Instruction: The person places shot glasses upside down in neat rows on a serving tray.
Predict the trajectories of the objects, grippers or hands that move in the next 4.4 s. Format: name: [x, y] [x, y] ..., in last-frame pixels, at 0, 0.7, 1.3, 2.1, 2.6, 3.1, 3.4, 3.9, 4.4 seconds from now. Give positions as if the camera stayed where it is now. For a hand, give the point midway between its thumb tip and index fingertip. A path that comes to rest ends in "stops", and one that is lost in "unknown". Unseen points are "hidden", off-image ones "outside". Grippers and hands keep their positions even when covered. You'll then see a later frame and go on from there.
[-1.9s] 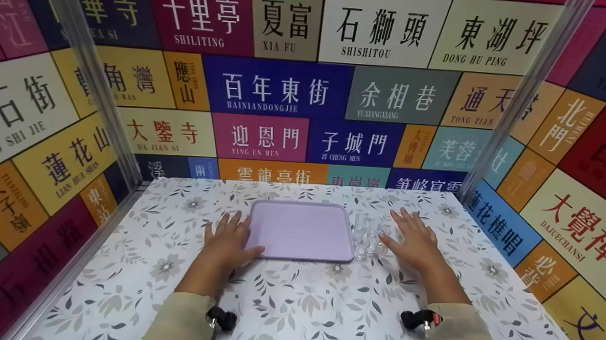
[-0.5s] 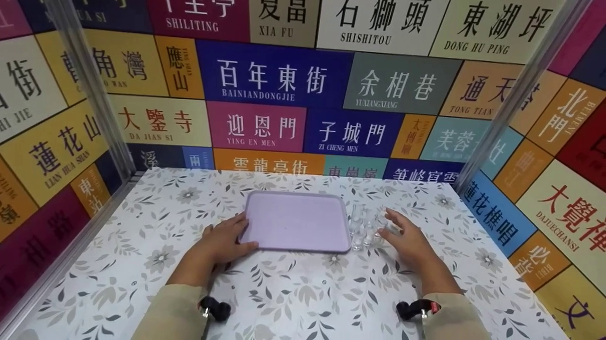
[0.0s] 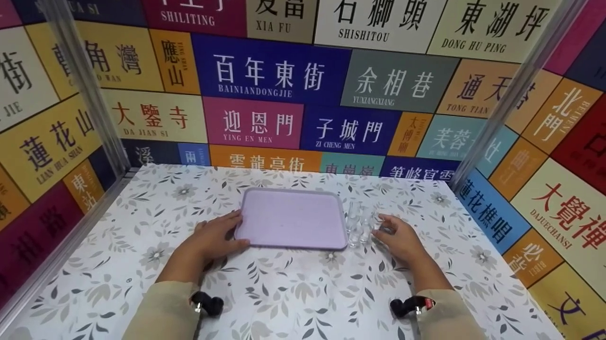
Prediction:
clear shot glass: [378, 222] [377, 223] [383, 210] [326, 191] [285, 192] [262, 188] [257, 192] [255, 203] [252, 218]
right hand: [381, 218] [380, 223] [386, 211] [331, 194] [295, 194] [273, 189] [267, 191] [265, 194] [257, 206]

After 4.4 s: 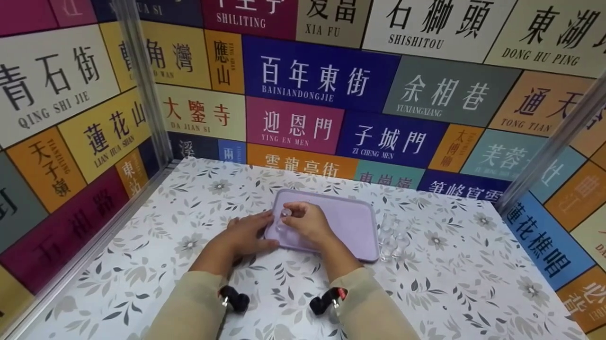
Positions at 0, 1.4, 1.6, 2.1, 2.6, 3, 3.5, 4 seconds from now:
right hand: [290, 208] [325, 196] [339, 195] [383, 200] [410, 203] [415, 211] [408, 224] [405, 229]

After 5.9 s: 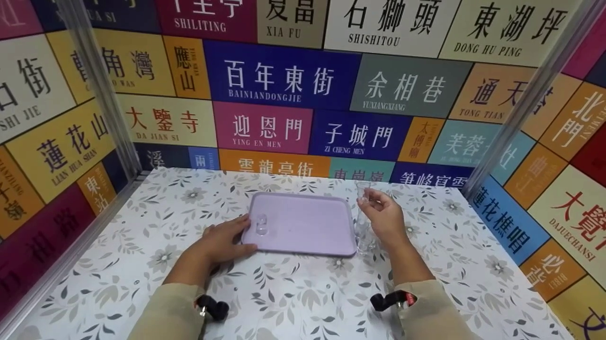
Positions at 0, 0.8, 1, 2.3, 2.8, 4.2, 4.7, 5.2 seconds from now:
clear shot glass: [364, 196] [310, 191] [296, 194] [278, 222] stops
right hand: [367, 190] [316, 188] [308, 189] [283, 210] [283, 215] [357, 202] [379, 207] [382, 222]

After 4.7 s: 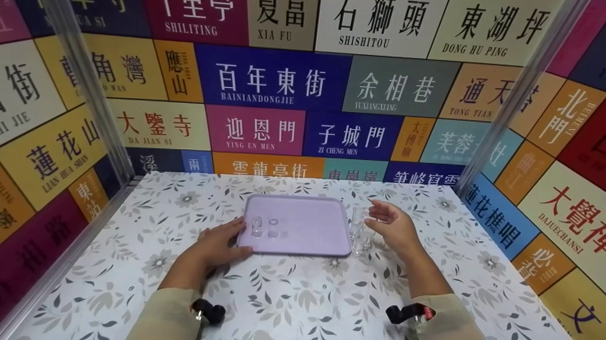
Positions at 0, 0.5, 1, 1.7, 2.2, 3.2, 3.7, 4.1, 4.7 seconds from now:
clear shot glass: [367, 241] [367, 241] [367, 241] [371, 236] [372, 222] [339, 200] [314, 194] [306, 198] [293, 215]
right hand: [373, 206] [377, 221] [371, 234] [372, 232] [375, 215] [345, 200] [324, 192] [313, 190] [300, 205]

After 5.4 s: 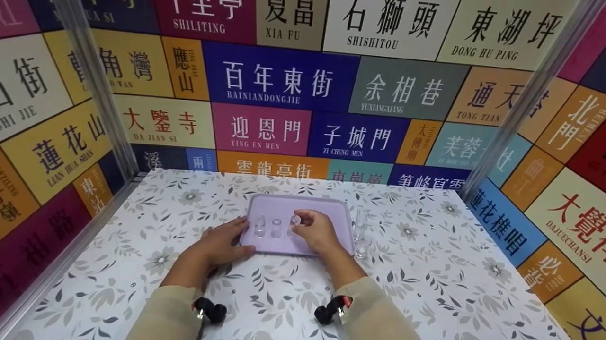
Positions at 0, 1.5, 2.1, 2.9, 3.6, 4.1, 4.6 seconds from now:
clear shot glass: [361, 247] [361, 247] [361, 247] [361, 247] [364, 245] [366, 234] [363, 223]
right hand: [299, 216] [352, 201] [370, 215] [369, 238] [366, 245] [368, 231] [366, 220]

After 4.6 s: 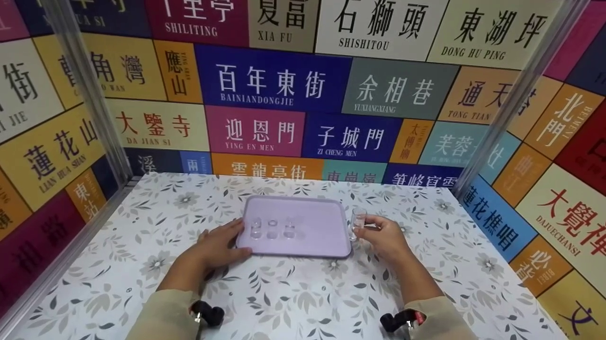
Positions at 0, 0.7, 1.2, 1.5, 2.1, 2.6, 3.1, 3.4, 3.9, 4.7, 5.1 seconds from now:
clear shot glass: [358, 222] [341, 205] [326, 197] [321, 200] [310, 216] [306, 226] stops
right hand: [361, 220] [345, 205] [333, 193] [327, 193] [314, 207] [308, 218] [318, 212] [330, 207] [354, 204] [364, 214] [360, 225]

